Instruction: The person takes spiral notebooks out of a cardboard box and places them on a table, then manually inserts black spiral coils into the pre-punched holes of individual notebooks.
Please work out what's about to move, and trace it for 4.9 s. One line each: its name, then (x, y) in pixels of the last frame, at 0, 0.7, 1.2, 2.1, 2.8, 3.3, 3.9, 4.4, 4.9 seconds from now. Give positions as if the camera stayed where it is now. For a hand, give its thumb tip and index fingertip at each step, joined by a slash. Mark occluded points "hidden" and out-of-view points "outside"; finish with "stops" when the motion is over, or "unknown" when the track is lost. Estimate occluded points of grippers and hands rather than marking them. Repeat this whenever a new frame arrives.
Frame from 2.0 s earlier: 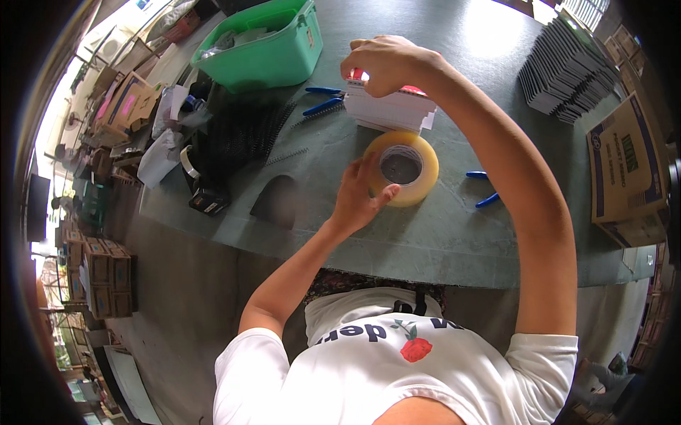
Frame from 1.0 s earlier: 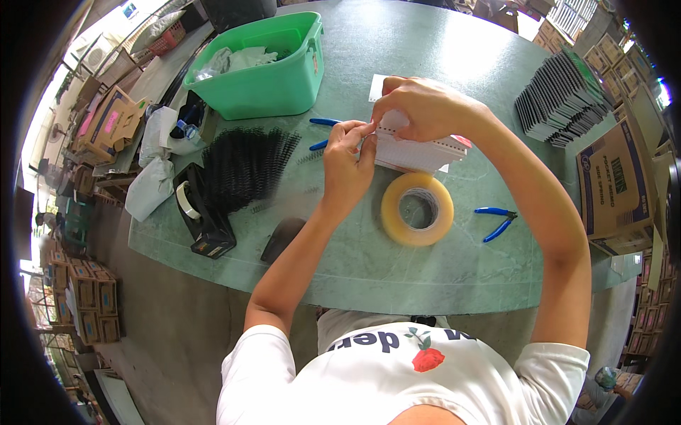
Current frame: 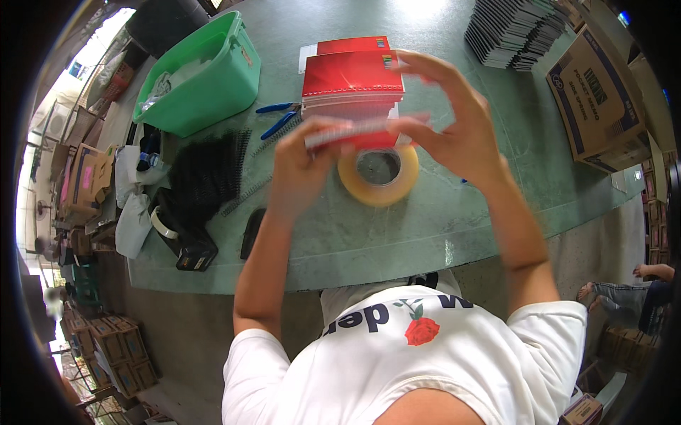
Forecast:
red pocket notebook: (364, 132) (378, 160) (371, 166) (384, 143) (379, 148) (379, 152) (383, 151) (376, 148) (379, 158)
blue-handled cutting pliers: (465, 181) (465, 181) (465, 181) (465, 181) (465, 181) (465, 181) (465, 181) (465, 181) (398, 173)
black spiral coil: (245, 198) (245, 198) (245, 198) (310, 167) (323, 161) (322, 161) (316, 165) (306, 175) (309, 196)
left hand: (347, 143)/(345, 125) (373, 173)/(366, 155) (326, 170)/(321, 156) (318, 152)/(314, 134) (333, 153)/(323, 144) (328, 155)/(323, 150) (331, 159)/(321, 156) (419, 238)/(428, 216) (453, 209)/(457, 187)
right hand: (393, 114)/(391, 69) (383, 169)/(391, 155) (371, 173)/(362, 158) (371, 151)/(356, 136) (355, 153)/(346, 146) (354, 153)/(346, 147) (347, 158)/(343, 146) (337, 152)/(338, 148) (338, 161)/(339, 155)

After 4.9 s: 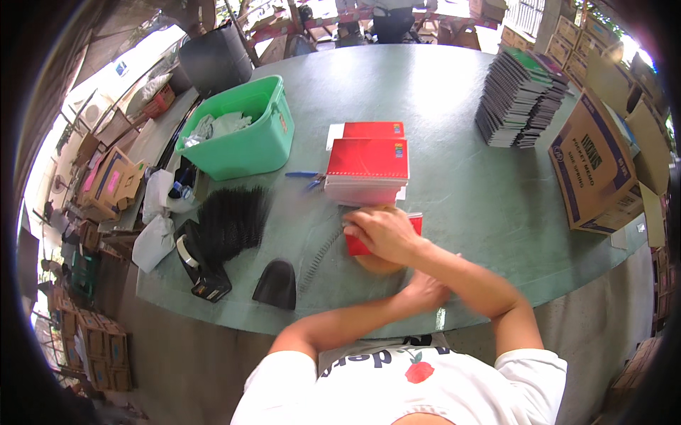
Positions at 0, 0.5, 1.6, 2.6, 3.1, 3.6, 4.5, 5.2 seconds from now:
blue-handled cutting pliers: (408, 235) (324, 235) (328, 232) (332, 228) (321, 248) stops
black rubber pad: (276, 285) (276, 285) (276, 285) (276, 285) (276, 285) (282, 255) (327, 212) (368, 255)
black spiral coil: (320, 258) (332, 230) (323, 222) (309, 209) (306, 226) (320, 207) (369, 221) (317, 217)
left hand: (448, 280)/(453, 260) (327, 243)/(322, 231) (323, 245)/(313, 230) (321, 238)/(312, 229) (325, 259)/(308, 233) (278, 249)/(270, 220) (329, 207)/(329, 192) (359, 229)/(364, 216)
right hand: (348, 232)/(350, 226) (356, 234)/(360, 229) (350, 227)/(356, 222) (350, 223)/(360, 218) (356, 224)/(356, 214) (394, 229)/(394, 213) (390, 237)/(389, 220) (389, 242)/(383, 226)

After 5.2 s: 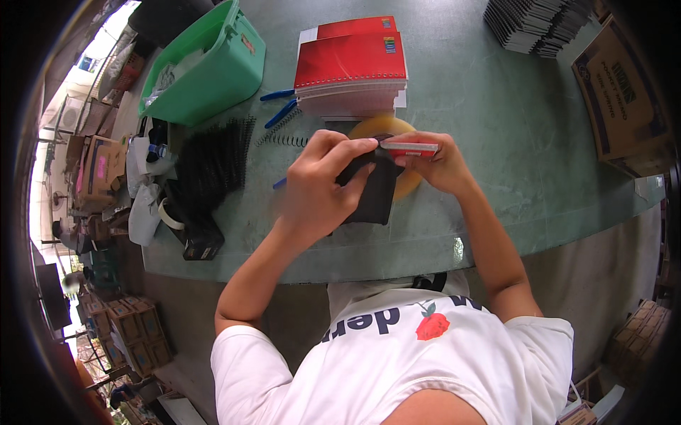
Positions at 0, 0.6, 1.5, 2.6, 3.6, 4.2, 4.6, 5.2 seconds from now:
red pocket notebook: (399, 149) (382, 142) (404, 142) (384, 152) (359, 157) (513, 128) (434, 133) (434, 133)
red pocket notebook: (350, 60) (350, 60) (350, 60) (350, 60) (350, 60) (350, 60) (350, 60) (339, 69)
black rubber pad: (367, 188) (411, 224) (381, 162) (410, 241) stops
black spiral coil: (298, 141) (331, 145) (296, 146) (373, 145) (352, 146) (503, 120) (488, 117) (488, 117)
black spiral coil: (278, 129) (278, 129) (278, 129) (278, 129) (278, 129) (287, 119) (289, 128) (270, 157)
left hand: (353, 150)/(357, 132) (408, 206)/(407, 187) (354, 125)/(357, 101) (380, 151)/(371, 131) (418, 160)/(426, 144) (260, 147)/(260, 146) (272, 155)/(267, 152) (248, 144)/(248, 137)
right hand: (396, 162)/(387, 142) (396, 143)/(390, 124) (397, 153)/(386, 135) (402, 147)/(394, 132) (416, 162)/(413, 147) (511, 113)/(507, 98) (327, 94)/(304, 79) (332, 82)/(305, 81)

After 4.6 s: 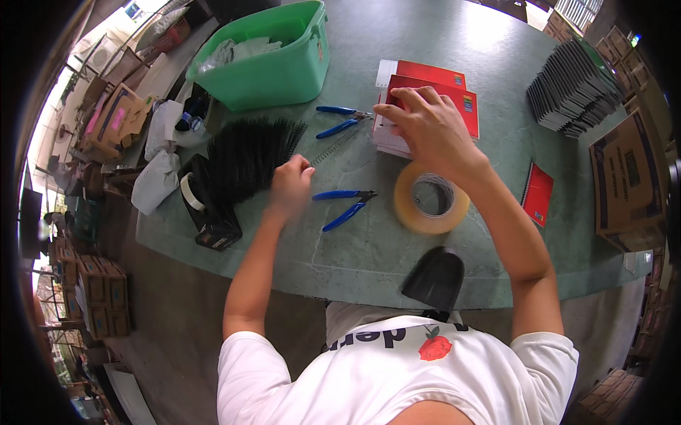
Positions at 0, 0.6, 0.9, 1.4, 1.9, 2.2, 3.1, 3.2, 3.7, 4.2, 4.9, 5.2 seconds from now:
red pocket notebook: (434, 106) (420, 111) (419, 111) (426, 112) (419, 111) (420, 111) (427, 182) (429, 184) (433, 188) (432, 185) (434, 189) (432, 191)
black spiral coil: (336, 147) (331, 170) (343, 168) (371, 130) (371, 135) (374, 145) (381, 166) (377, 197) (382, 180) (374, 189) (380, 182) (389, 188)
left hand: (311, 167)/(306, 162) (312, 151)/(311, 143) (348, 148)/(347, 141) (381, 139)/(375, 113) (381, 144)/(376, 121) (378, 148)/(384, 117) (372, 213)/(376, 174) (376, 205)/(376, 175) (383, 181)/(378, 177) (382, 182)/(374, 177) (390, 178)/(375, 192) (392, 175)/(379, 192)
right hand: (397, 128)/(381, 108) (405, 119)/(380, 109) (406, 121)/(381, 110) (407, 116)/(384, 103) (409, 124)/(384, 111) (403, 112)/(390, 98) (412, 189)/(402, 171) (410, 188)/(402, 171) (412, 188)/(404, 179) (408, 180)/(407, 169) (404, 186)/(411, 178) (403, 187)/(411, 182)

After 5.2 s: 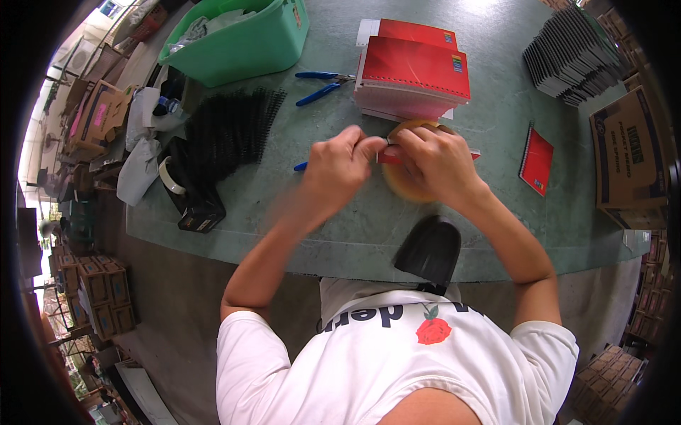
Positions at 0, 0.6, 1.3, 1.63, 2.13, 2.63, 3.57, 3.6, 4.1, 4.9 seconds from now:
red pocket notebook: (428, 155) (424, 150) (425, 147) (425, 149) (424, 151) (424, 155) (414, 151) (416, 150) (441, 156) (430, 161)
blue-handled cutting pliers: (302, 167) (323, 174) (338, 179) (356, 153) (359, 143) (373, 141) (328, 191) (327, 193) (309, 187) (309, 187)
black rubber pad: (429, 249) (429, 249) (429, 249) (429, 249) (429, 249) (429, 249) (429, 249) (429, 249) (393, 154) (407, 208)
black spiral coil: (378, 152) (372, 141) (337, 139) (329, 134) (337, 121) (343, 115) (340, 131) (337, 131) (351, 135) (374, 141)
left hand: (381, 138)/(368, 158) (374, 150)/(375, 135) (323, 200)/(331, 173) (346, 180)/(342, 145) (341, 170)/(332, 132) (344, 161)/(337, 142) (333, 207)/(313, 185) (341, 205)/(321, 180) (381, 158)/(386, 132) (397, 167)/(408, 149)
right hand: (394, 151)/(403, 146) (401, 146)/(394, 133) (389, 140)/(394, 129) (388, 142)/(390, 131) (385, 140)/(393, 134) (389, 140)/(393, 135) (428, 148)/(432, 136) (434, 151)/(436, 138) (444, 162)/(439, 141) (441, 169)/(436, 150)

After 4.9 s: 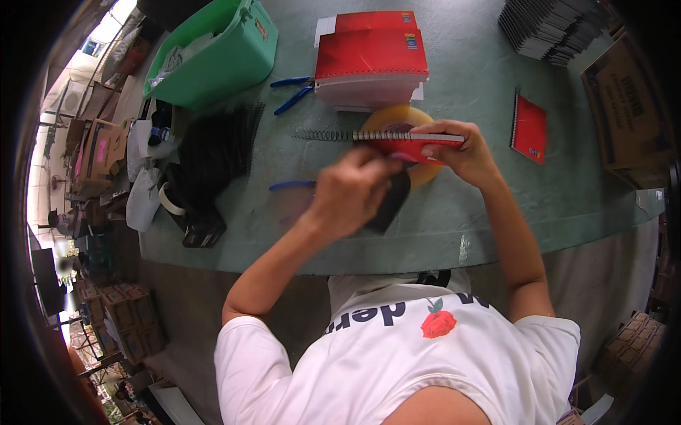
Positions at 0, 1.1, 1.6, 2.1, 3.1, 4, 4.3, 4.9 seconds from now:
red pocket notebook: (410, 147) (395, 147) (400, 153) (395, 152) (415, 147) (431, 151) (495, 123) (529, 132)
black rubber pad: (385, 198) (413, 217) (404, 221) stops
black spiral coil: (349, 136) (368, 136) (375, 149) (376, 143) (350, 146) (430, 149) (470, 136) (511, 124)
left hand: (369, 158)/(373, 138) (424, 206)/(433, 187) unknown
right hand: (423, 153)/(414, 134) (415, 160)/(401, 138) (422, 155)/(409, 136) (427, 159)/(423, 143) (433, 151)/(422, 146) (457, 149)/(453, 136) (511, 123)/(504, 113) (541, 131)/(548, 127)

